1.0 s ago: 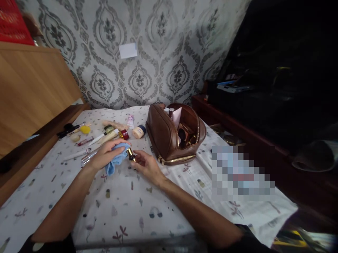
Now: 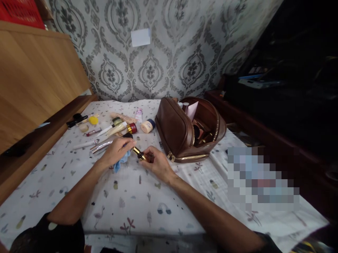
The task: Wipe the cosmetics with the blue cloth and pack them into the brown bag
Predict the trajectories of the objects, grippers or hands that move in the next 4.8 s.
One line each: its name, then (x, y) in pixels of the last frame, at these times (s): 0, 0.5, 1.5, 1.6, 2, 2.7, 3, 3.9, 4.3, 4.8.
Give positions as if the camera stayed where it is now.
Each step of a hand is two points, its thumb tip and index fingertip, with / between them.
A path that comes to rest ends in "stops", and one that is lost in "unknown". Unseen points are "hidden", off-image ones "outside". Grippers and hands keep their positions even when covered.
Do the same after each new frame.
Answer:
blue cloth: (121, 161) (123, 157) (129, 158) (127, 160) (126, 160) (131, 156) (141, 151) (122, 154) (148, 155) (124, 163)
black and gold lipstick: (139, 153) (140, 152) (141, 156) (141, 158) (140, 155) (139, 158) (147, 148) (141, 146) (151, 151) (144, 149)
left hand: (136, 142)/(129, 151) (138, 147)/(138, 143) (139, 142)/(141, 141) (141, 144)/(141, 146) (140, 143)/(137, 150) (135, 138)/(138, 137) (151, 162)/(147, 137) (136, 147)/(139, 141) (145, 156)/(153, 145) (142, 149)/(143, 144)
right hand: (140, 162)/(143, 157) (140, 160)/(142, 156) (139, 156)/(141, 162) (139, 157)/(139, 161) (137, 159)/(143, 158) (138, 161)/(141, 160) (145, 150)/(147, 155) (149, 147)/(148, 147) (143, 151)/(148, 152) (147, 149)/(148, 149)

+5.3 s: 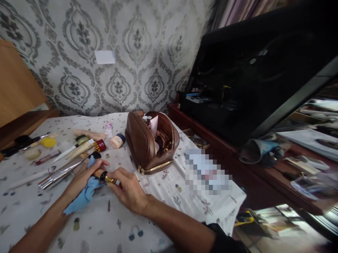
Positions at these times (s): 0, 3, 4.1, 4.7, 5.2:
blue cloth: (86, 193) (150, 177) (155, 185) (154, 183) (157, 185)
black and gold lipstick: (107, 177) (165, 151) (159, 137) stops
left hand: (106, 158)/(107, 165) (163, 171)/(166, 163) (153, 188)/(164, 163) (152, 183)/(163, 162) (154, 186)/(167, 164)
right hand: (107, 184)/(104, 181) (167, 162)/(155, 154) (166, 143)/(162, 143) (165, 140)/(164, 145) (174, 169)/(166, 162)

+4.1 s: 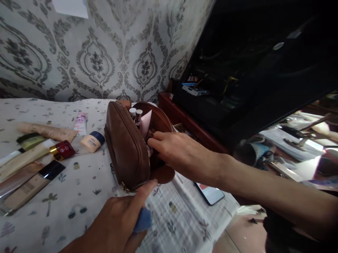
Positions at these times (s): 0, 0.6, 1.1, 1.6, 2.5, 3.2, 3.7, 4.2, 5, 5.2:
blue cloth: (143, 220) (142, 221) (146, 226) (129, 230) (52, 186) outside outside outside outside outside
white cosmetic tube: hidden hidden hidden outside outside hidden hidden hidden (44, 222) (51, 210)
left hand: (140, 224)/(157, 182) (137, 216)/(156, 182) (141, 222)/(162, 188) (120, 220)/(142, 196) (32, 203)/(52, 181) outside outside outside (20, 238)/(37, 216) (21, 208)/(35, 187)
right hand: (160, 153)/(154, 153) (159, 148)/(157, 155) (173, 199)/(159, 184) (164, 207)/(147, 193) (68, 244)/outside (45, 228)/(44, 230) (43, 231)/(44, 230) (43, 231)/(42, 232) (24, 237)/(44, 211) (37, 222)/(58, 198)

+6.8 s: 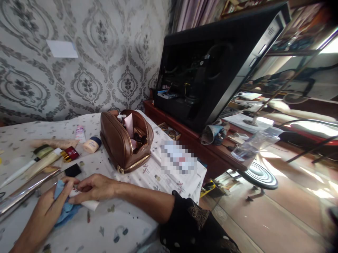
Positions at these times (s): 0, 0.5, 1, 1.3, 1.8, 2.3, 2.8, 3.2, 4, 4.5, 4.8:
blue cloth: (66, 204) (65, 200) (79, 197) (133, 172) (144, 179) (144, 181) (144, 180) (143, 180) (144, 179) (108, 186) (33, 181)
white cosmetic tube: (86, 200) (81, 179) (98, 171) (146, 134) (147, 137) (143, 147) (142, 146) (143, 144) stops
left hand: (74, 180)/(75, 182) (73, 176)/(74, 176) (90, 170)/(89, 173) (136, 171)/(138, 154) (137, 185)/(143, 154) (137, 189)/(142, 154) (135, 189)/(141, 153) (135, 186)/(141, 152) (137, 183)/(141, 152) (102, 188)/(111, 165) (23, 185)/(34, 170)
right hand: (60, 214)/(79, 200) (69, 189)/(76, 183) (94, 170)/(101, 166) (142, 131)/(145, 129) (144, 135)/(144, 128) (143, 143)/(142, 145) (144, 141)/(141, 143) (146, 139)/(141, 136) (147, 139)/(141, 139) (120, 175)/(123, 181) (76, 191)/(91, 201)

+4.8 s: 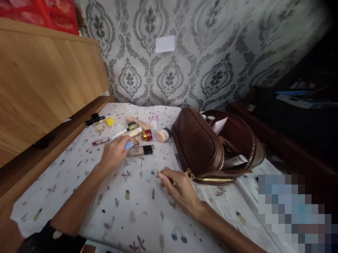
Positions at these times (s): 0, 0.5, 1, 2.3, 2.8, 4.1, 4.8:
blue cloth: (128, 145) (104, 140) (148, 168) (147, 174) (149, 177) (147, 163) (145, 160)
red lip gloss tube: (101, 141) (126, 153) (153, 165) (153, 167) (150, 164) (156, 161) (154, 160)
left hand: (124, 145)/(130, 137) (103, 140)/(105, 139) (156, 168)/(157, 155) (150, 173)/(150, 166) (152, 180)/(151, 168) (145, 164)/(148, 163) (145, 161)/(148, 159)
right hand: (159, 173)/(164, 188) (147, 165)/(147, 173) (155, 171)/(150, 159) (157, 174)/(152, 168) (157, 173)/(154, 165) (156, 167)/(158, 167) (159, 167)/(158, 162)

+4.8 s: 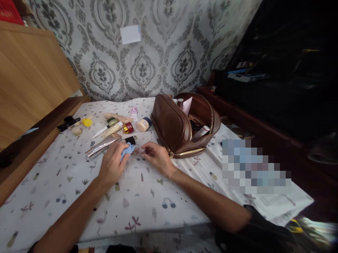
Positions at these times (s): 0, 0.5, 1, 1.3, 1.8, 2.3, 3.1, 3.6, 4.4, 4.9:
blue cloth: (127, 150) (132, 152) (127, 153) (126, 154) (127, 151) (132, 153) (126, 154) (132, 155) (127, 152) (124, 153)
left hand: (127, 151)/(130, 148) (129, 153)/(133, 153) (125, 153)/(128, 155) (124, 155)/(127, 155) (126, 151)/(129, 150) (129, 154)/(133, 154) (124, 154)/(127, 154) (132, 154)/(134, 154) (128, 152)/(129, 151) (125, 153)/(127, 152)

